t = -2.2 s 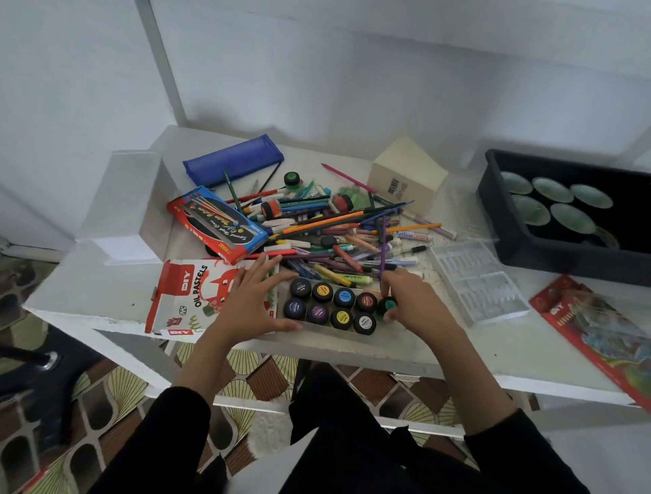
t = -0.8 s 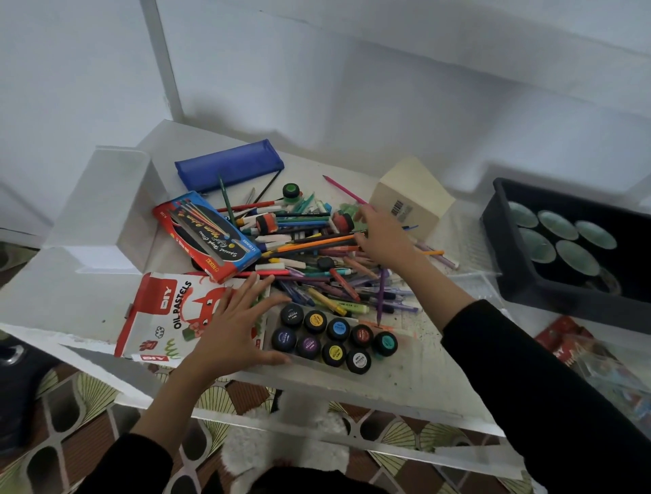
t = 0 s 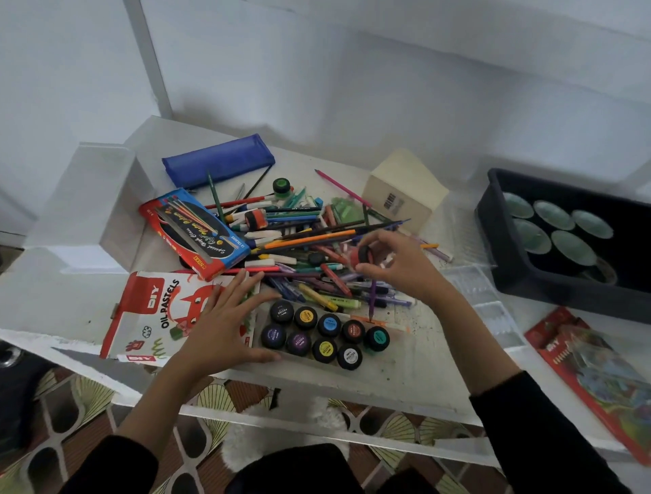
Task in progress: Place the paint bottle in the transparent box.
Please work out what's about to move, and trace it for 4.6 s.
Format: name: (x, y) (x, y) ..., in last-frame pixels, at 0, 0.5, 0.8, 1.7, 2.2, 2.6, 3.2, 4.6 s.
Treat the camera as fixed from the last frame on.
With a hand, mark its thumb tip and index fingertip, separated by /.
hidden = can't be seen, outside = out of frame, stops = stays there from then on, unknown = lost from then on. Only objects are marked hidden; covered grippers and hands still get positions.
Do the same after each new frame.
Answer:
red paint bottle: (370, 254) (389, 359) (376, 362) stops
orange paint bottle: (256, 219) (256, 219) (256, 219) (256, 219) (256, 219) (256, 219) (261, 217) (401, 370)
transparent box of paint bottles: (325, 338) (333, 341) (337, 344) (324, 366) (307, 368) (238, 314) (238, 314) (332, 346)
left hand: (280, 355)/(280, 291) (280, 357)/(280, 291) (281, 357)/(279, 291) (280, 349)/(279, 291) (280, 351)/(282, 284) (213, 215)/(215, 191) (214, 236)/(205, 198) (288, 322)/(295, 293)
right hand: (355, 268)/(358, 250) (380, 379)/(379, 346) (372, 371)/(376, 347) (366, 357)/(393, 367) (381, 339)/(384, 327) (270, 225)/(283, 224) (249, 215)/(269, 209) (396, 365)/(398, 349)

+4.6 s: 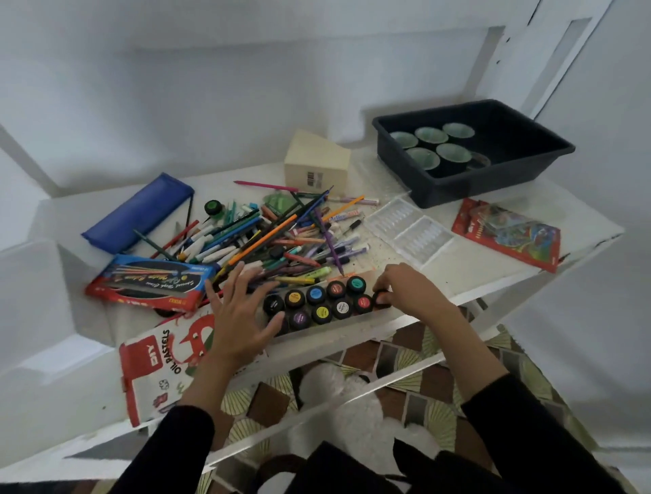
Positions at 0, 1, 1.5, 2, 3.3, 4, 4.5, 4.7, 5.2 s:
green paint bottle: (214, 209) (211, 207) (225, 205) (373, 260) (377, 278) stops
transparent box of paint bottles: (325, 305) (296, 312) (296, 312) (327, 300) (337, 298) stops
transparent box lid: (517, 224) (517, 224) (517, 224) (517, 224) (517, 224) (521, 217) (525, 215) (548, 207) (497, 206)
left hand: (283, 309)/(276, 286) (183, 270)/(158, 248) (185, 270)/(164, 251) (300, 305)/(294, 273) (366, 247)/(377, 244) (506, 227)/(470, 199) (519, 225)/(497, 195) (535, 220)/(515, 182) (476, 224)/(466, 173)
right hand: (378, 296)/(373, 285) (214, 214)/(206, 198) (219, 207)/(214, 192) (365, 265)/(364, 249) (443, 277)/(441, 263) (585, 238)/(582, 227) (556, 217)/(567, 199) (591, 201)/(602, 187) (560, 202)/(562, 194)

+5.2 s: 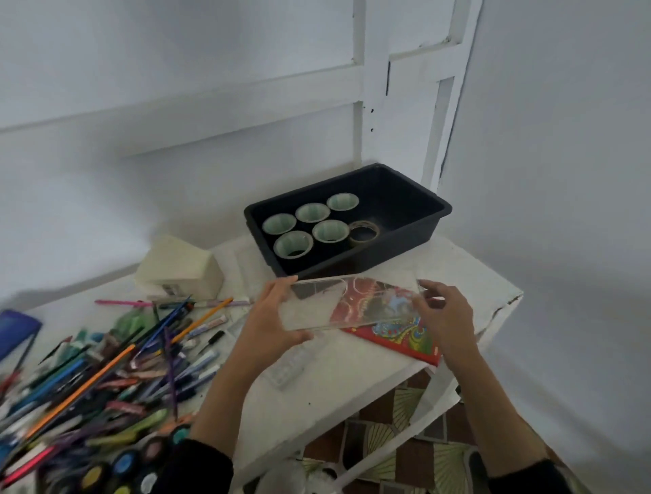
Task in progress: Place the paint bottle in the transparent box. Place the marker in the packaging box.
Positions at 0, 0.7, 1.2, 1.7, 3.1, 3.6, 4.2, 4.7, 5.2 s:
teal paint bottle: (181, 435) (181, 435) (181, 435) (181, 435) (384, 338) hidden hidden (490, 277) hidden
red paint bottle: (179, 469) (179, 469) (179, 469) (179, 469) (379, 361) hidden hidden (479, 288) hidden
transparent box of paint bottles: (132, 469) (132, 469) (138, 476) (131, 483) (343, 336) (461, 275) (454, 268) (446, 264) (446, 264)
transparent box lid: (351, 301) (133, 469) (146, 461) (139, 467) (344, 329) (463, 272) (456, 264) (447, 260) (447, 260)
left hand: (316, 336)/(299, 276) outside/(62, 463) outside/(46, 471) outside (298, 358)/(295, 304) (392, 316)/(391, 291) (376, 317)/(381, 298) (362, 321)/(368, 314) (107, 398)/(129, 378)
right hand: (415, 290)/(420, 277) (204, 437)/(217, 415) (207, 439)/(238, 416) (209, 436)/(225, 430) (358, 377)/(372, 324) (473, 304)/(495, 283) (458, 291)/(480, 270) (404, 320)/(404, 310) (233, 376)/(224, 378)

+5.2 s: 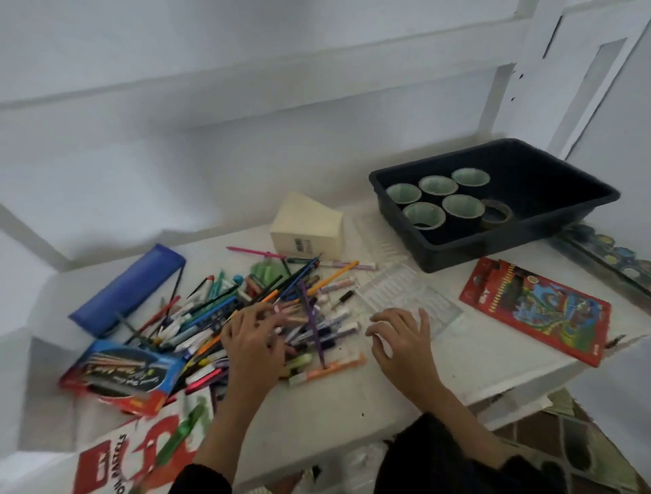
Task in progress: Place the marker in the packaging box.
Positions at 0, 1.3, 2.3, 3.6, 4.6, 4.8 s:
clear plastic pastel tray: (378, 236) (373, 243) (315, 295) (233, 473) (159, 473) (160, 472)
green-tipped white pastel marker: hidden hidden hidden (155, 461) (76, 482) (79, 484)
left hand: (272, 334)/(284, 320) (238, 321)/(239, 307) (262, 289)/(263, 263) outside/(176, 473) outside/(120, 432) outside/(120, 428)
right hand: (378, 336)/(372, 335) (389, 263)/(383, 256) (364, 282)/(356, 276) (293, 434)/(279, 428) (108, 492)/(93, 486) outside/(99, 490)

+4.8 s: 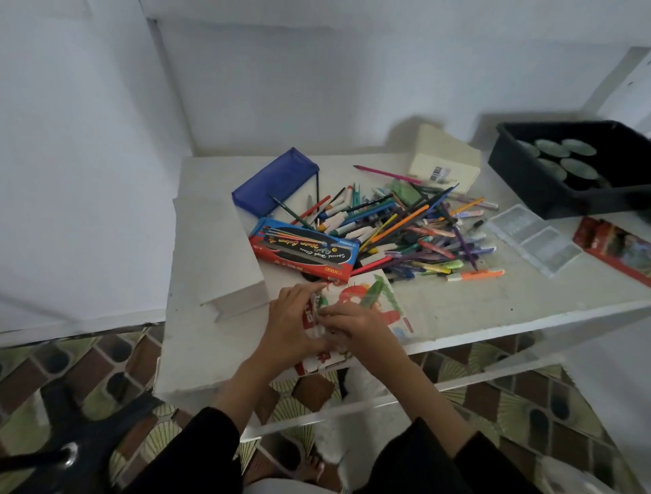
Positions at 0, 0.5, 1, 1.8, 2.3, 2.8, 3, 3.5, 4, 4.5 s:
clear plastic pastel tray: (361, 321) (360, 321) (362, 311) (361, 316) (365, 317) (369, 310) stops
black-tipped white pastel marker: hidden hidden (374, 258) (343, 310) (331, 316) stops
yellow-tipped white pastel marker: hidden hidden hidden hidden hidden (389, 250) (387, 251) (366, 277) (341, 309) (343, 313)
right hand: (326, 333)/(320, 324) (332, 331)/(330, 327) (377, 257)/(375, 250) (344, 317)/(343, 308) (333, 334)/(332, 325) (403, 244)/(405, 243) (385, 246)/(399, 253) (372, 273)/(376, 267) (342, 328)/(346, 324) (368, 233)/(366, 225)

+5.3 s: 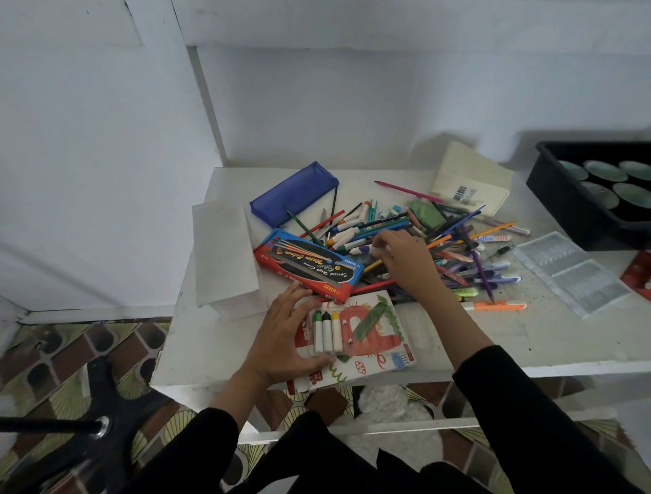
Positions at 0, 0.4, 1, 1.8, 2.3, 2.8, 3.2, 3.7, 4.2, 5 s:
blue-tipped white pastel marker: (370, 250) (349, 322) (345, 331) stops
white pastel marker: hidden (366, 250) (366, 250) (363, 250) (367, 261) (357, 322) (353, 326) stops
dark green-tipped pastel marker: hidden hidden hidden hidden hidden (353, 248) (353, 248) (348, 247) (335, 240) (380, 288)
right hand: (377, 247)/(376, 244) (350, 327)/(356, 318) (345, 347)/(338, 338) (372, 246)/(367, 236) (367, 266)/(368, 255) (362, 335)/(354, 324) (355, 344)/(352, 334) (359, 246)/(356, 243) (341, 247)/(340, 246) (368, 280)/(379, 282)

